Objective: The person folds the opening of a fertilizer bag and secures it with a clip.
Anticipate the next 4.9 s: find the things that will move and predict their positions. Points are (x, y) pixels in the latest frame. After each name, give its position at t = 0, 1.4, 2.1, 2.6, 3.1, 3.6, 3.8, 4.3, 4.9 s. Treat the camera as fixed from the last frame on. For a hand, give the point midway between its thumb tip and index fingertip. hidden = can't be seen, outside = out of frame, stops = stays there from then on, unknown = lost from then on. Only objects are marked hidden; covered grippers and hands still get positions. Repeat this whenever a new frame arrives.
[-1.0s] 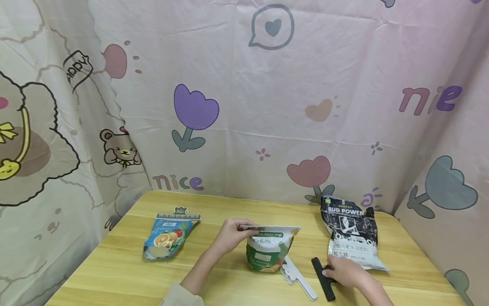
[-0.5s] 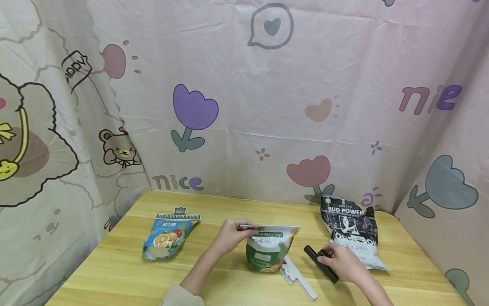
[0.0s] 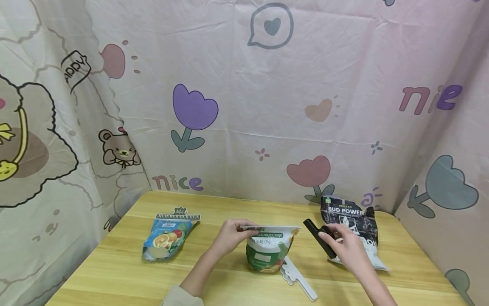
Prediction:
black bag clip: (320, 237) (276, 224) (269, 220) (266, 220) stops
right hand: (319, 233) (271, 224) (262, 221) (258, 224) (255, 224) (254, 225) (254, 225) (255, 225) (259, 226)

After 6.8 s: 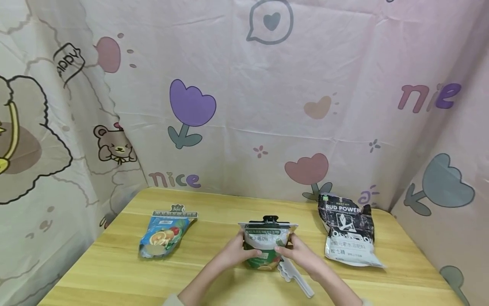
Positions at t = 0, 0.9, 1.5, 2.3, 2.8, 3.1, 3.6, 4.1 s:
black bag clip: (269, 223) (261, 207) (258, 201) (246, 217) stops
green fertilizer bag: (265, 247) (259, 236) (256, 231) (243, 241) stops
left hand: (252, 243) (245, 235) (243, 234) (231, 239) (230, 240) (230, 239) (230, 231) (268, 223)
right hand: (277, 242) (268, 232) (264, 234) (248, 241) (246, 240) (248, 240) (255, 238) (289, 221)

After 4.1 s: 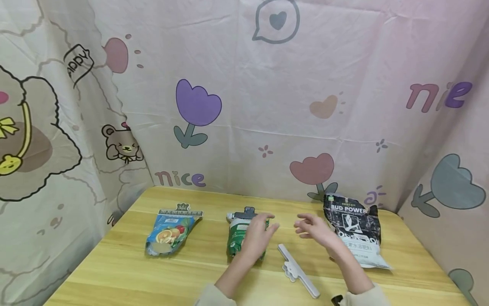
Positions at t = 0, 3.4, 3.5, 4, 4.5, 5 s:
black and white fertilizer bag: (355, 229) (350, 239) (350, 238) (346, 238) stops
left hand: (273, 223) (327, 235) (327, 235) (321, 232) (325, 230) (327, 222)

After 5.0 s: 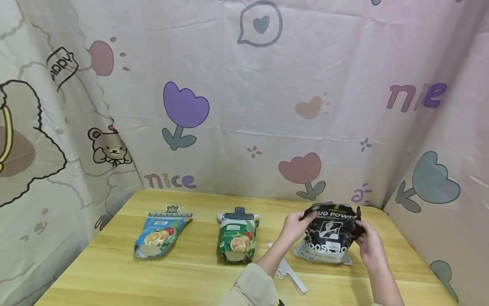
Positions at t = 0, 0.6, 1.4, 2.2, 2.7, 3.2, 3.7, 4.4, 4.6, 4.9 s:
black and white fertilizer bag: (329, 233) (328, 232) (326, 240) (326, 246) (327, 247) stops
left hand: (313, 220) (307, 219) (304, 210) (315, 235) (314, 237) (314, 237) (320, 242) (325, 240) stops
right hand: (355, 222) (354, 220) (332, 229) (329, 240) (326, 241) (327, 239) (329, 239) (329, 239) stops

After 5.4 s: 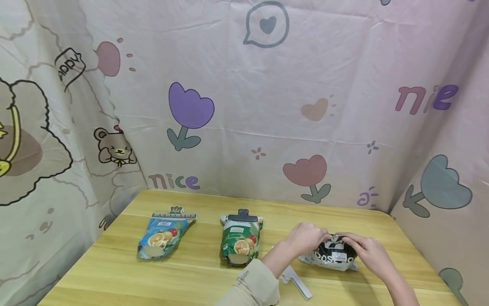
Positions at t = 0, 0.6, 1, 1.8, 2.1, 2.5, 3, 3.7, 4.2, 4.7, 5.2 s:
left hand: (325, 242) (322, 241) (315, 241) (319, 246) (314, 242) (313, 243) (311, 241) (314, 243) (312, 242) (314, 241) (322, 240)
right hand: (340, 239) (350, 241) (356, 242) (337, 247) (338, 247) (338, 246) (336, 247) (342, 246) (348, 248) (343, 244) (329, 241)

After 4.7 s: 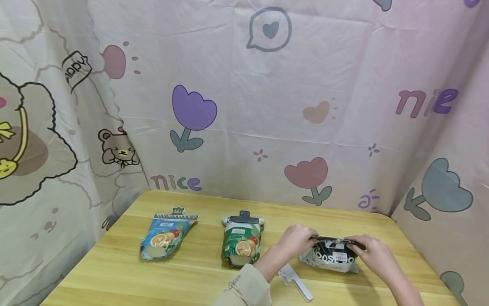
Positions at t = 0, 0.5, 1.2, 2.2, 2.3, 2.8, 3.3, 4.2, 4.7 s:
long white bag clip: (291, 275) (291, 275) (291, 275) (291, 275) (291, 275) (289, 273) (296, 274) (307, 285) (338, 255)
right hand: (344, 246) (330, 243) (345, 245) (295, 277) (289, 281) (285, 277) (286, 267) (298, 283) (339, 258)

